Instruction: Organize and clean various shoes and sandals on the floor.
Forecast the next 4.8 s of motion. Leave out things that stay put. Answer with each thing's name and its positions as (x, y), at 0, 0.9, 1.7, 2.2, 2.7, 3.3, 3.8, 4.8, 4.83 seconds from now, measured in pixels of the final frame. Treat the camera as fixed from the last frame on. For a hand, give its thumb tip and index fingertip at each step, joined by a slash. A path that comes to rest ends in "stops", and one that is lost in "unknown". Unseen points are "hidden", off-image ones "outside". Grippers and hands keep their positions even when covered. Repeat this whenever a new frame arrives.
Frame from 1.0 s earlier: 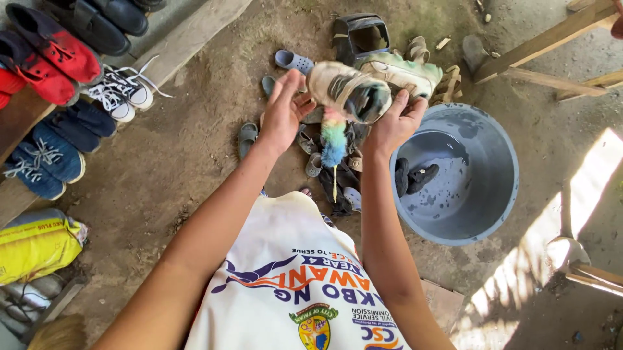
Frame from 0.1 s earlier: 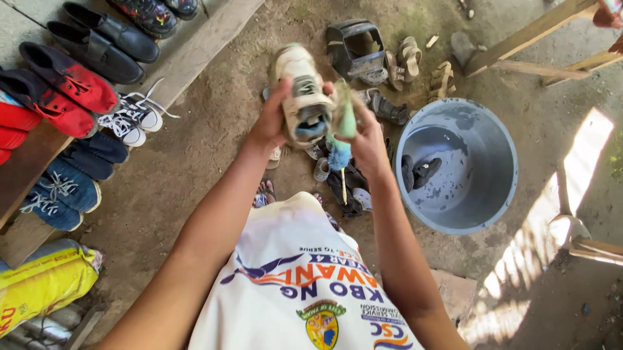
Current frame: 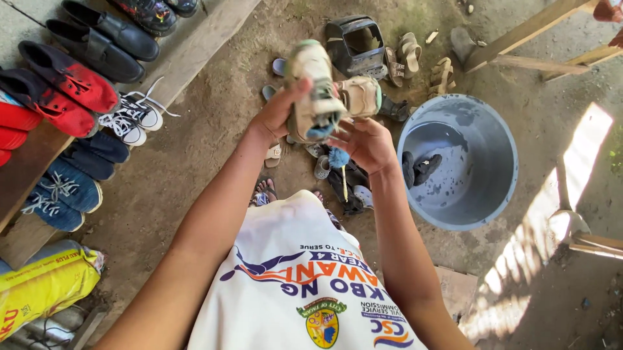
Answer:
beige sneaker with green sole: (313, 90) (273, 87) (315, 96) (300, 96) (297, 108) (311, 95) (270, 78) (286, 98) (286, 96)
beige sneaker with green sole: (356, 98) (462, 96) (340, 113) (331, 103) (345, 60) (338, 104) (393, 90) (412, 101) (420, 108)
left hand: (306, 84)/(329, 80) (266, 51)/(289, 75) (324, 93)/(304, 74) (305, 79)/(290, 79) (286, 93)/(303, 102) (312, 114)/(303, 78) (285, 89)/(273, 66) (263, 75)/(291, 90) (264, 74)/(293, 89)
right hand: (356, 118)/(341, 107) (421, 92)/(448, 80) (344, 108)/(352, 95) (335, 90)/(359, 75) (339, 74)/(378, 49) (383, 78)/(382, 78) (400, 79)/(375, 81) (398, 106)/(396, 103) (401, 108)/(402, 108)

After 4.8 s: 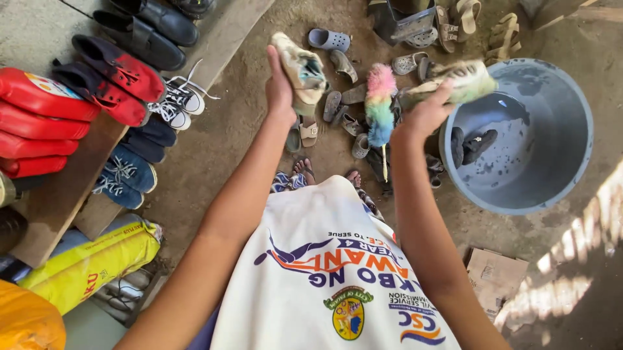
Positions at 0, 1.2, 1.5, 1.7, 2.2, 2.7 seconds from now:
beige sneaker with green sole: (301, 73) (299, 83) (300, 82) (271, 79) (248, 68) (177, 121)
beige sneaker with green sole: (450, 85) (385, 85) (358, 99) (458, 55) (291, 79) (301, 37)
left hand: (278, 49)/(309, 65) (274, 64)/(319, 73) (304, 66)/(309, 68) (267, 52)/(260, 74) (251, 64)/(233, 86) (190, 100)/(182, 128)
right hand: (428, 85)/(429, 85) (390, 104)/(373, 73) (364, 109)/(362, 84) (413, 74)/(439, 60) (304, 74)/(317, 61) (262, 77)/(285, 63)

